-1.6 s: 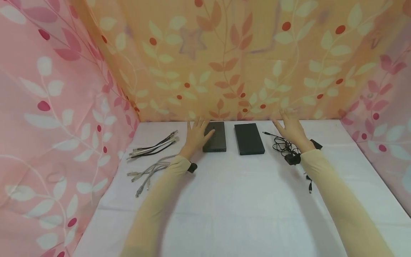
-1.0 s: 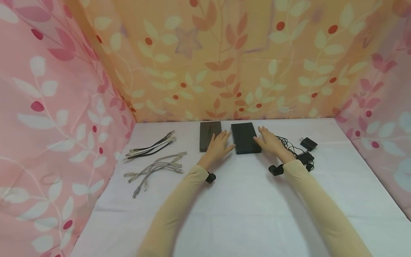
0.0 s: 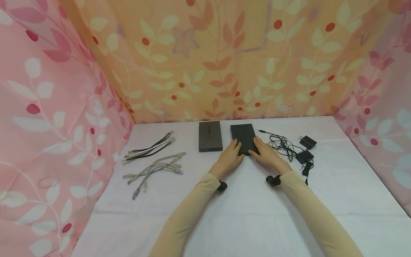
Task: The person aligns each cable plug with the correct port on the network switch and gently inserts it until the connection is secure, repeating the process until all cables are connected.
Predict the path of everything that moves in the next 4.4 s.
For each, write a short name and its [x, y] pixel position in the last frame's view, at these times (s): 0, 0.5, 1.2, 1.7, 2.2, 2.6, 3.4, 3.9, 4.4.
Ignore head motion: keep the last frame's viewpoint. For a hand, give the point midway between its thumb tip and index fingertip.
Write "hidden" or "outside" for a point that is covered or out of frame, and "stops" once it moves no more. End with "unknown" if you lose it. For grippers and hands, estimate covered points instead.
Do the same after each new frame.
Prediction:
black network switch: [245, 139] [244, 145] [243, 153] [240, 157] [237, 158] [236, 158] hidden hidden hidden
left hand: [242, 149] [241, 157] [237, 165] [234, 167] stops
right hand: [251, 145] [251, 153] [250, 164] [246, 172] [240, 178] [235, 182] [244, 174] [293, 141] [304, 138]

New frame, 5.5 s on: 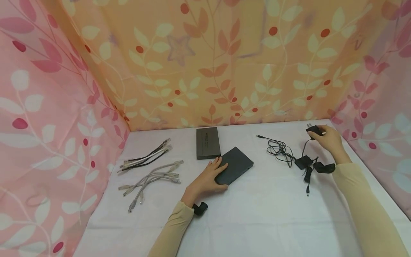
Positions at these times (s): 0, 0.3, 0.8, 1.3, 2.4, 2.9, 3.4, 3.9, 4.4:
black power adapter with cord: [315, 131] [320, 131] [316, 130] [303, 128] [298, 170] [306, 175] stops
right hand: [314, 129] [319, 128] [317, 126] [303, 125] [298, 166] [305, 172] [306, 172] [282, 200] [280, 214]

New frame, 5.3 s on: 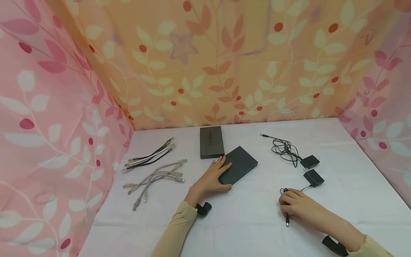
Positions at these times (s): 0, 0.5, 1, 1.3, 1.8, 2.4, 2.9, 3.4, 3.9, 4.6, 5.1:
black network switch: [237, 166] [237, 166] [237, 166] [237, 166] [237, 166] [237, 166] [237, 165] [236, 166] [234, 167] [237, 169] [242, 173]
right hand: [287, 218] [275, 207] [266, 191] [263, 182] [256, 177] [254, 174] [254, 172] [256, 167] [244, 173] [244, 174] unknown

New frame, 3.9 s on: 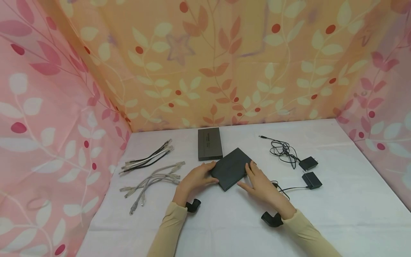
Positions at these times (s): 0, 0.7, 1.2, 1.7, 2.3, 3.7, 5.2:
black network switch: [232, 169] [235, 171] [241, 175] [248, 175] [253, 175] [251, 173] [246, 168]
left hand: [217, 173] [222, 180] [230, 192] [244, 201] [257, 206] [229, 159] [220, 154]

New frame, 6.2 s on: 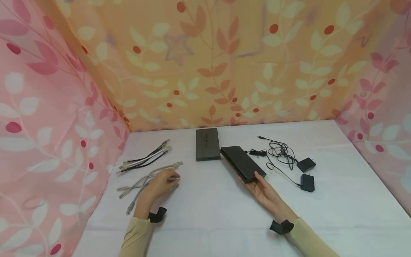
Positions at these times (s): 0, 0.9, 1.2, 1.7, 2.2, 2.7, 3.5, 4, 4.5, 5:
short gray ethernet cable: [144, 186] [161, 181] [178, 182] [192, 197] [214, 201] [205, 198] [214, 198] [216, 195] stops
left hand: [178, 182] [180, 176] [194, 176] [216, 175] [226, 174] [227, 174] [240, 186] [241, 186] [243, 185] [240, 188]

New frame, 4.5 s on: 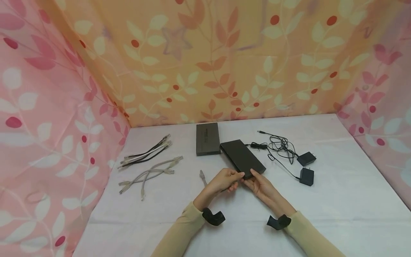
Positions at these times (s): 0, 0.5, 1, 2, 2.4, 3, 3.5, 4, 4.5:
short gray ethernet cable: [145, 172] [145, 172] [145, 172] [145, 172] [145, 172] [145, 173] [145, 172] [145, 179] [144, 184]
left hand: [243, 180] [240, 183] [242, 183] [187, 164] [175, 167] [169, 174] [169, 173] [167, 171] [171, 169]

